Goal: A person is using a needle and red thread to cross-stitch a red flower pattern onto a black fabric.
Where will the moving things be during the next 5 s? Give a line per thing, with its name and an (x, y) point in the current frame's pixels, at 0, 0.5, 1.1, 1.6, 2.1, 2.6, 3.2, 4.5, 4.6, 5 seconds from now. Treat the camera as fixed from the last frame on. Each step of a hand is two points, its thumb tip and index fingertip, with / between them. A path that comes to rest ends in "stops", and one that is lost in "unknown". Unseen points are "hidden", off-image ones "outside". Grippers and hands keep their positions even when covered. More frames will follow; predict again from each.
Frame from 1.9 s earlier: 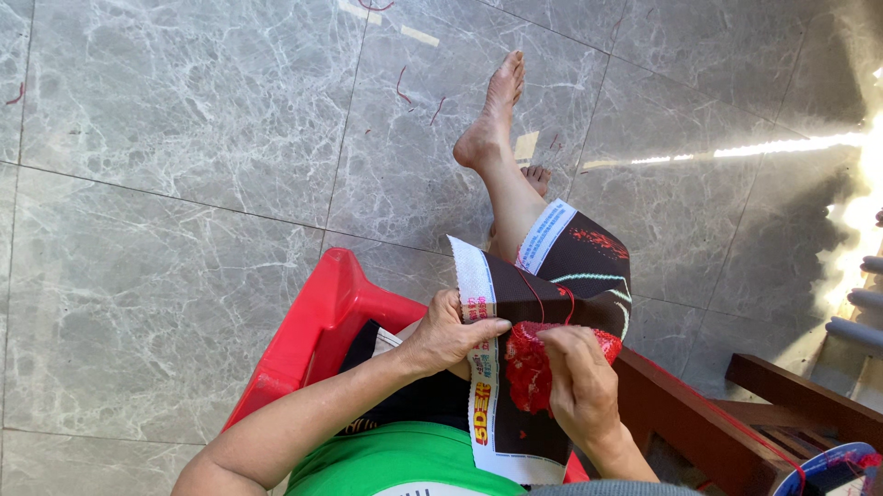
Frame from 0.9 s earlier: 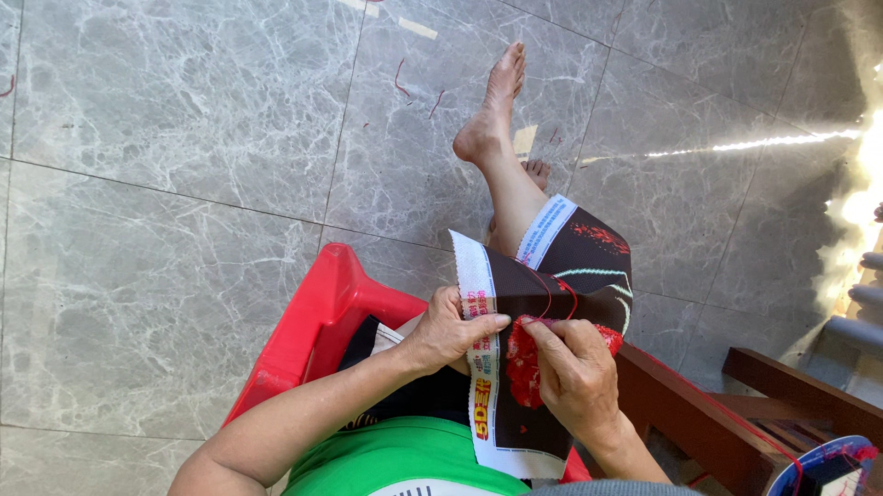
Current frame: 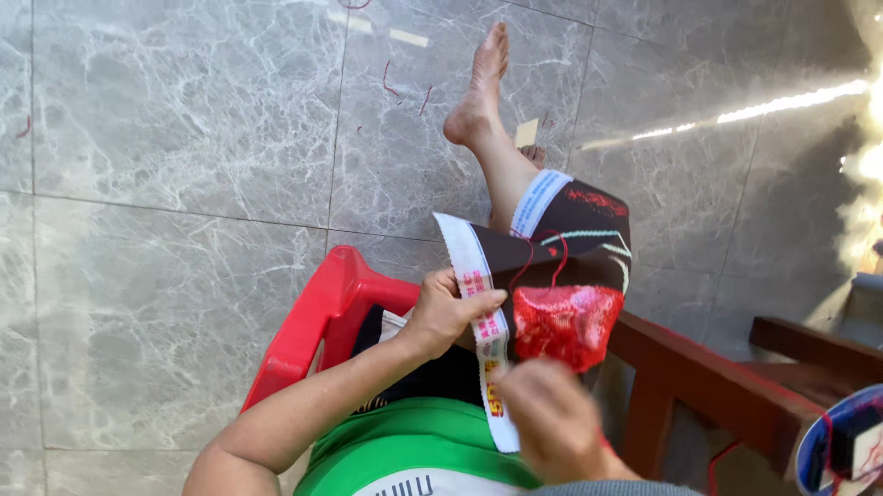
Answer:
black cross-stitch fabric with red flower: (552, 292) (629, 264) (612, 288) (589, 283) (560, 285) (562, 297) (576, 310) (562, 299) (569, 302) (571, 306)
left hand: (503, 296)/(483, 300) (556, 322)/(536, 312) (451, 312)/(454, 275) (482, 400)/(484, 362) (544, 440)/(552, 412) (563, 463)/(563, 402) (578, 470)/(575, 407) (559, 468)/(573, 424) (566, 461)/(579, 423) (578, 435)/(574, 400)
right hand: (507, 397)/(490, 372) (671, 379)/(679, 322) (669, 411)/(674, 395) (729, 430)/(727, 411) (615, 394)/(620, 375) (570, 453)/(575, 424) (581, 448)/(583, 437) outside outside unknown

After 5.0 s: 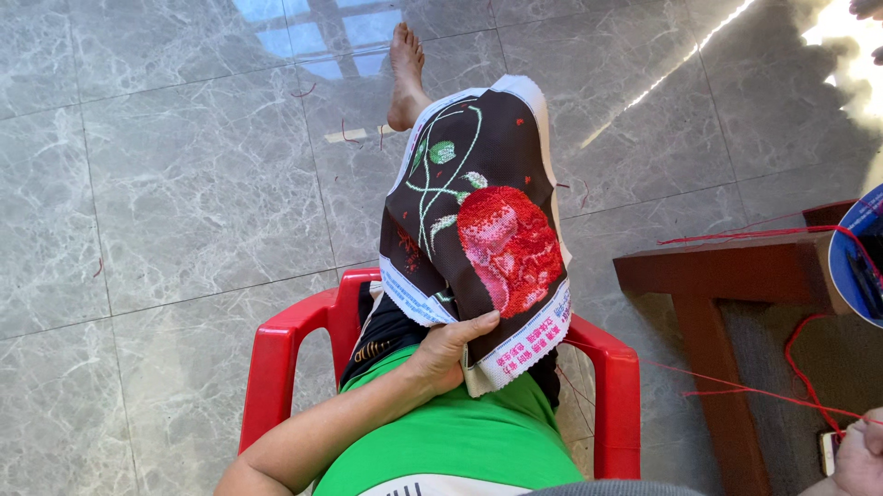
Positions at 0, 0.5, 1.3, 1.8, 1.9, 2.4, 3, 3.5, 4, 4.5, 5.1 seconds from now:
left hand: (504, 316)/(504, 299) (520, 301)/(524, 280) (505, 311)/(505, 282) (505, 311)/(509, 288) (506, 312)/(508, 288) (512, 315)/(508, 288) stops

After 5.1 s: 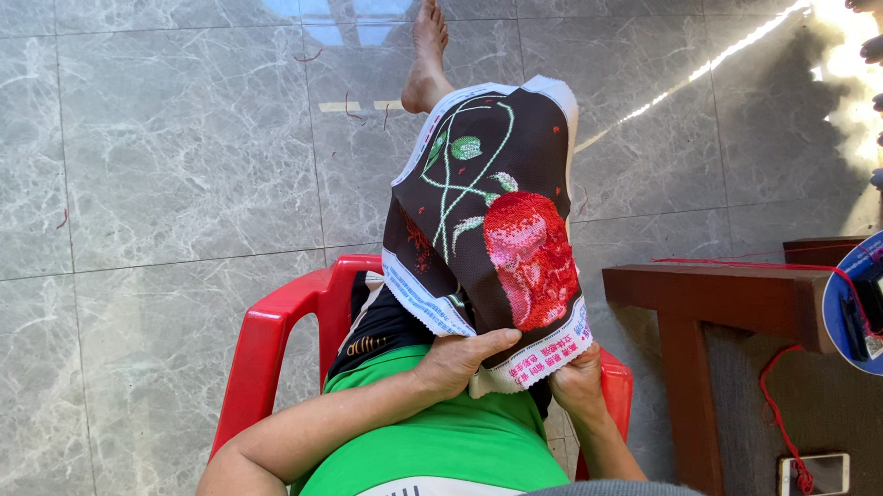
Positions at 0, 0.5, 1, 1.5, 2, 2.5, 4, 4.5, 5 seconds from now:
needle with red thread: hidden hidden hidden hidden (578, 334) hidden (605, 346) (629, 350) (652, 353)
right hand: (532, 345)/(534, 323) (535, 344)/(535, 319) (534, 340)/(537, 315) (540, 340)/(539, 318) (582, 353)/(578, 339) (615, 347)/(620, 337) (645, 342)/(643, 336) outside/(878, 438) (687, 368)/(690, 369)

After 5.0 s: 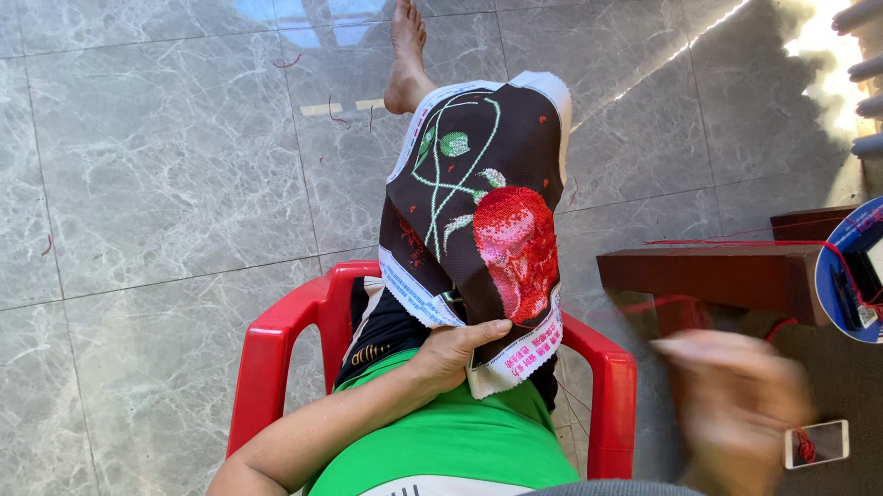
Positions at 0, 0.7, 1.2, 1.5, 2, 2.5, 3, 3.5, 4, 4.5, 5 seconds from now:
needle with red thread: (654, 342) (514, 331) (520, 324) stops
left hand: (509, 325)/(507, 296) (507, 325)/(510, 313) (507, 327)/(509, 306) (507, 327)/(508, 304) (514, 339)/(522, 325) (511, 328)/(511, 299) (509, 323)/(508, 296) (512, 327)/(509, 301) stops
right hand: (689, 355)/(693, 356) (532, 352)/(521, 334) (536, 344)/(526, 324) (532, 343)/(526, 322) (540, 341)/(530, 324) (544, 337)/(530, 322) (538, 331)/(525, 322) (532, 324)/(521, 321) (530, 328)/(521, 325) (534, 329)/(520, 329) (526, 335)/(523, 322)

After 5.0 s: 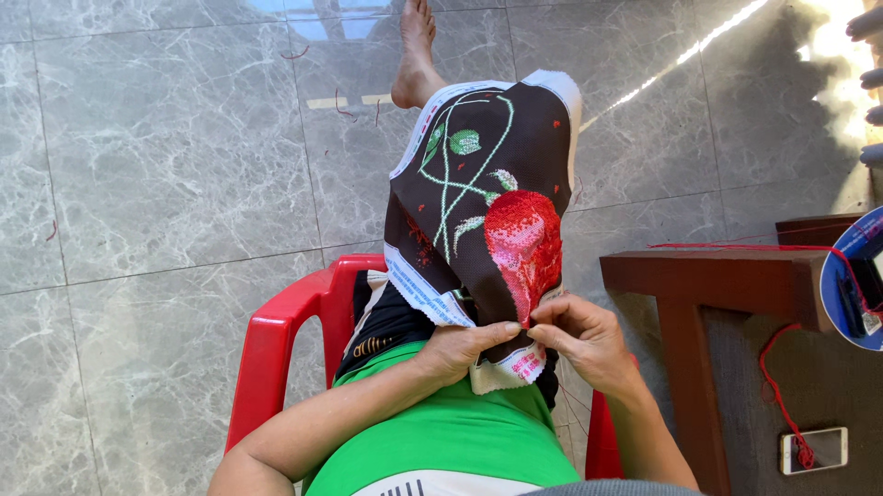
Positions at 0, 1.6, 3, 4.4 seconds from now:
right hand: (529, 332)/(526, 319) outside (536, 341)/(532, 322) (536, 327)/(533, 320)

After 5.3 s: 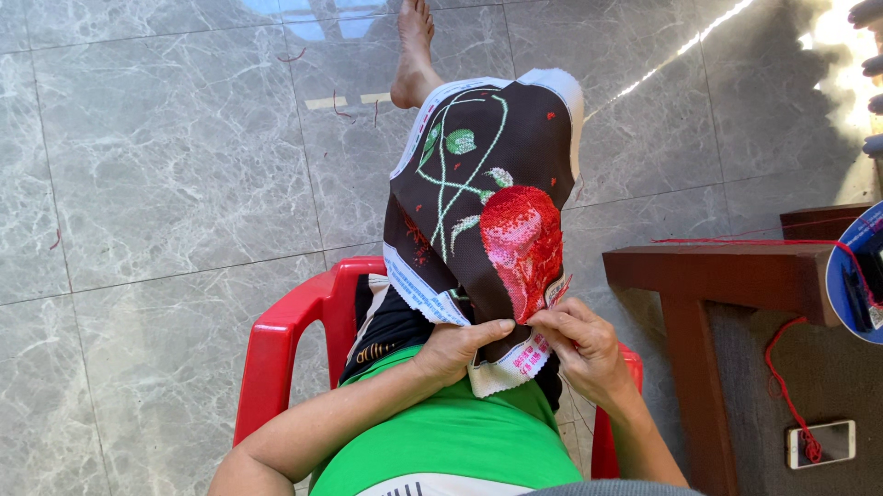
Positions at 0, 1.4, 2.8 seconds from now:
right hand: (538, 327)/(528, 320) (522, 321)/(518, 315) (388, 416)/(327, 395)

